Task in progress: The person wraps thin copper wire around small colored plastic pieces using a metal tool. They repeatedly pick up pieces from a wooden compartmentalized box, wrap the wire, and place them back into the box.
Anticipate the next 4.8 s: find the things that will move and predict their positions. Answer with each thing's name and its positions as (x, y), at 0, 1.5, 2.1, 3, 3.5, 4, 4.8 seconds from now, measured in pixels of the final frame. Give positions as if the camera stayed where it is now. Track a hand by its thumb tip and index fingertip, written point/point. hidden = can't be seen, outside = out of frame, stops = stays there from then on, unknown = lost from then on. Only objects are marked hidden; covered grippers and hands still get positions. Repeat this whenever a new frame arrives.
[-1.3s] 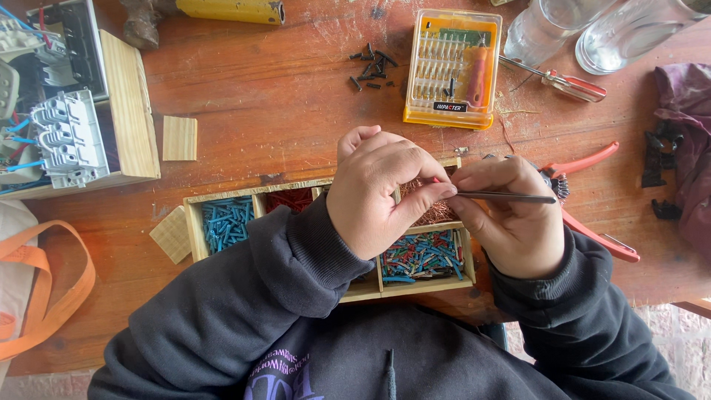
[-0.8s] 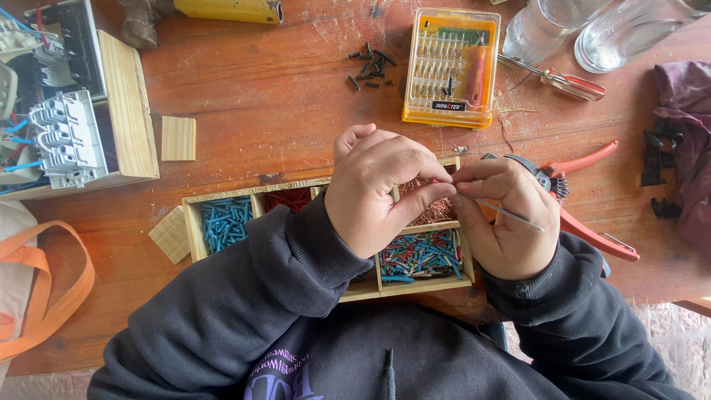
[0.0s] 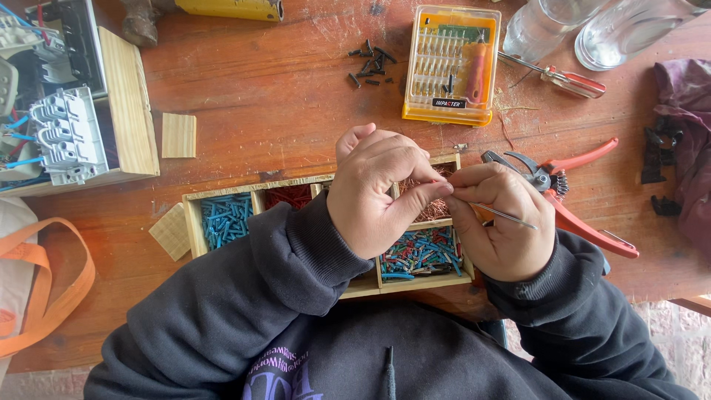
metal tweezers: (495, 212) (492, 209) (482, 214) (489, 209) (477, 207) (486, 201) (484, 194)
short red insulated wire piece: hidden (427, 170) (433, 176) (409, 149) (423, 165) stops
left hand: (452, 186)/(432, 192) (443, 172)/(415, 184) (450, 178)/(422, 187) (430, 159)/(414, 167) (442, 168)/(414, 180) (437, 165)/(414, 178) (438, 168)/(420, 176)
right hand: (451, 194)/(460, 194) (453, 191)/(466, 188) (445, 186)/(457, 190) (451, 190)/(465, 198) (447, 198)/(456, 198) (452, 194)/(460, 197) (461, 195)/(446, 182)

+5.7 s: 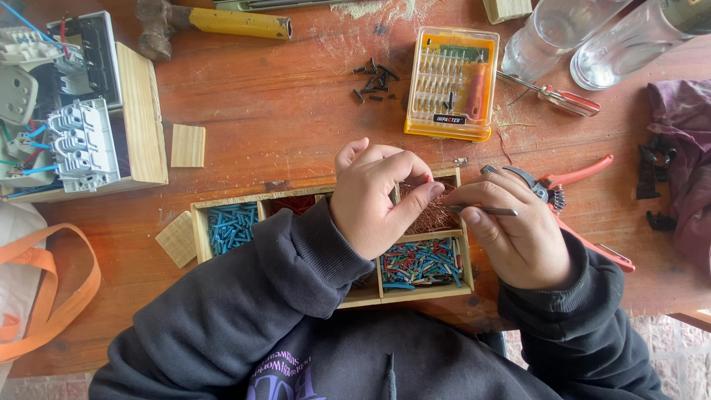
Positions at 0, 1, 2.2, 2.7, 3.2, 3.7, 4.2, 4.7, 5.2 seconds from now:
metal tweezers: (483, 210) (498, 200) (479, 207) (479, 207) (478, 209) (494, 212) (514, 226) (511, 226) (464, 214)
short red insulated wire piece: (430, 180) (431, 180) (433, 181) (431, 178) (431, 184) (426, 174) (445, 198) (446, 199) hidden
left hand: (441, 187)/(427, 186) (439, 186)/(431, 182) (441, 188)/(429, 190) (440, 184)/(429, 186) (430, 172)/(429, 189) (434, 177)/(430, 180) (442, 190)/(444, 192) (445, 197)/(447, 197) (341, 182)/(349, 152)
right hand: (467, 210)/(445, 201) (473, 202)/(472, 198) (457, 203)/(473, 206) (458, 206)/(464, 201) (463, 203)/(442, 200) (476, 207)/(449, 207) (475, 213)/(474, 218) (477, 213)/(485, 220) (428, 215)/(443, 216)

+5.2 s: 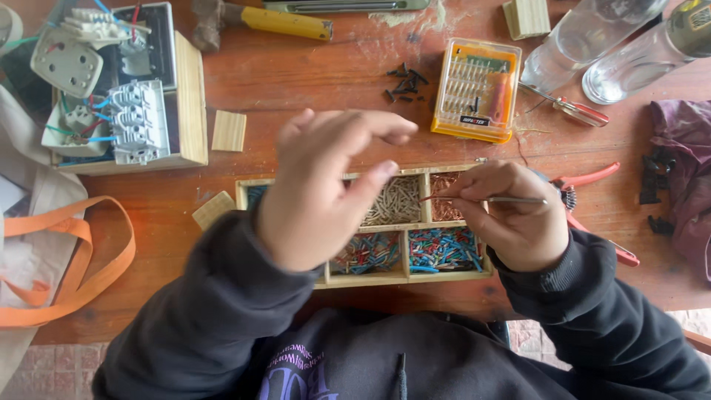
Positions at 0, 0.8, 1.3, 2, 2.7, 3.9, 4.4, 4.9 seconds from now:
metal tweezers: (494, 199) (496, 146) (444, 270) (391, 251) hidden hidden hidden (459, 243)
left hand: (391, 161)/(406, 132) (305, 187)/(310, 179) (332, 206)/(327, 206) (323, 204)/(324, 204) (326, 206)/(325, 206) (354, 239)/(357, 231) (374, 245)/(369, 248) (403, 268)/(398, 265)
right hand: (460, 200)/(475, 200) (466, 160)/(463, 150) (436, 274)/(430, 259) (401, 260)/(395, 245) (405, 256)/(413, 259) (404, 256)/(399, 249) (427, 281)/(412, 263) (409, 290)/(405, 259)

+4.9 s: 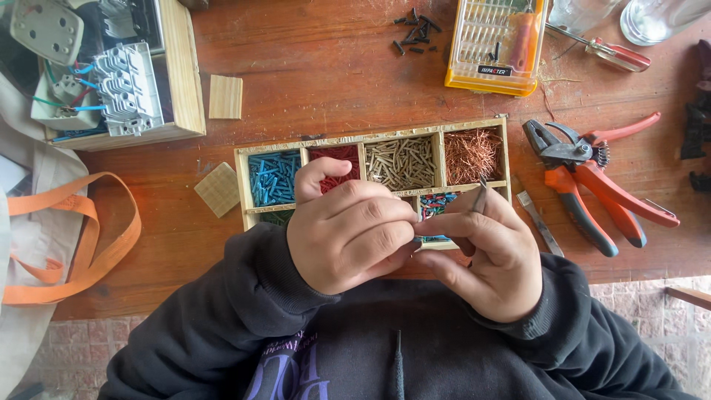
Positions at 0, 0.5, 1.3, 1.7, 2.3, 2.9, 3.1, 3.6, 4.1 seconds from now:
metal tweezers: (478, 207) (467, 180) (496, 176) (521, 195) (499, 191) (485, 166) (508, 181) (517, 184) (575, 153)
short blue insulated wire piece: hidden (423, 235) (435, 231) (442, 236) (449, 239) (446, 220) (448, 222) (457, 220) (492, 184)
left hand: (416, 235)/(410, 232) (429, 228)/(418, 218) (434, 231)/(424, 233) (434, 233)/(436, 242) (438, 232)/(440, 235) (435, 220)/(432, 226) (438, 222)/(434, 231) (452, 218)/(447, 197) (493, 191)/(493, 182)
right hand: (423, 259)/(418, 226) (431, 238)/(427, 232) (444, 233)/(443, 228) (450, 239)/(456, 228) (448, 247)/(442, 229) (445, 229)/(447, 226) (446, 229)/(451, 225) (452, 227)/(468, 219) (496, 187)/(516, 161)

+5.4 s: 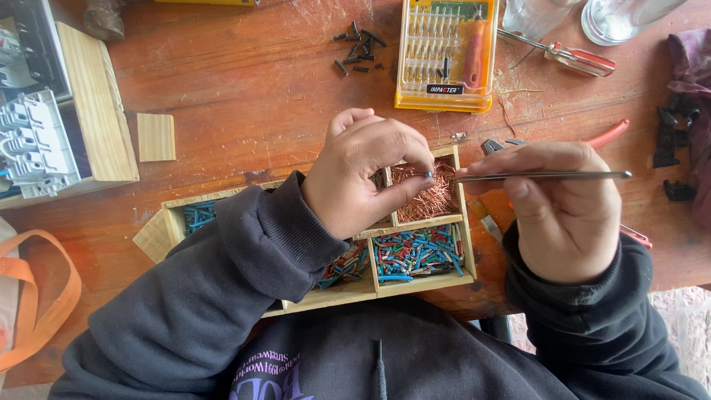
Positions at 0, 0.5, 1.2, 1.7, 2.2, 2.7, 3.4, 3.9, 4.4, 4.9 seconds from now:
metal tweezers: (542, 174) (528, 183) (522, 185) (520, 199) (510, 210) (503, 212) (530, 191) (529, 195) (525, 196) (525, 210)
short blue insulated wire piece: (429, 174) (435, 181) (438, 182) (436, 181) (437, 189) (435, 193) (439, 190) (439, 189) (441, 193) (444, 193)
left hand: (433, 175)/(426, 175) (439, 184)/(446, 176) (442, 185)/(440, 181) (441, 185)/(437, 183) (440, 186)/(430, 183) (437, 184)/(432, 190) (447, 189)/(444, 186) (444, 185)/(440, 187) stops
right hand: (516, 181)/(507, 162) (496, 184)/(529, 175) (489, 183)/(526, 177) (483, 188)/(524, 189) (466, 194)/(496, 198) (454, 197)/(460, 199) (503, 192)/(531, 188) (495, 193)/(533, 179) (486, 189)/(504, 198) (482, 197)/(497, 203)

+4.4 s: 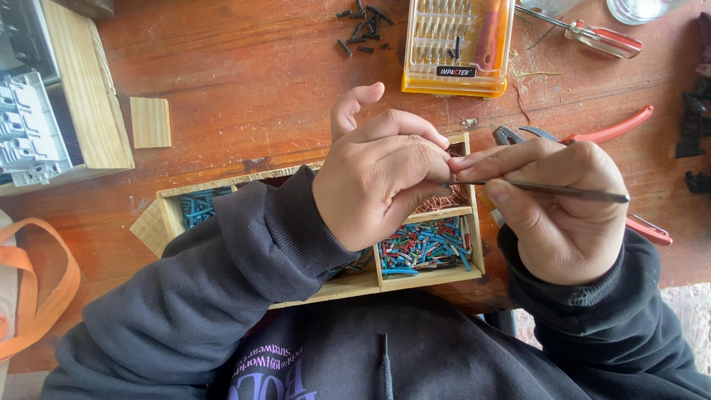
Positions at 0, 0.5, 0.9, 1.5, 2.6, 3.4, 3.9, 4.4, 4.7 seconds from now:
metal tweezers: (540, 188) (539, 203) (540, 190) (525, 227) (574, 180) (550, 228) (529, 241) (504, 243) (540, 218)
left hand: (454, 175)/(448, 183) (452, 175)/(446, 182) (452, 184)/(445, 185) (450, 188)/(445, 188) (447, 187)/(454, 182) (450, 198)/(458, 187) (448, 186)/(443, 188) (446, 176)/(434, 187) (456, 181)/(455, 179)
right hand: (497, 180)/(517, 189) (492, 188)/(509, 195) (495, 182)/(515, 185) (476, 205)/(487, 211) (539, 183)/(551, 164) (504, 214)/(533, 219) (479, 217)/(497, 224) (462, 211)/(470, 216) (490, 193)/(503, 207)

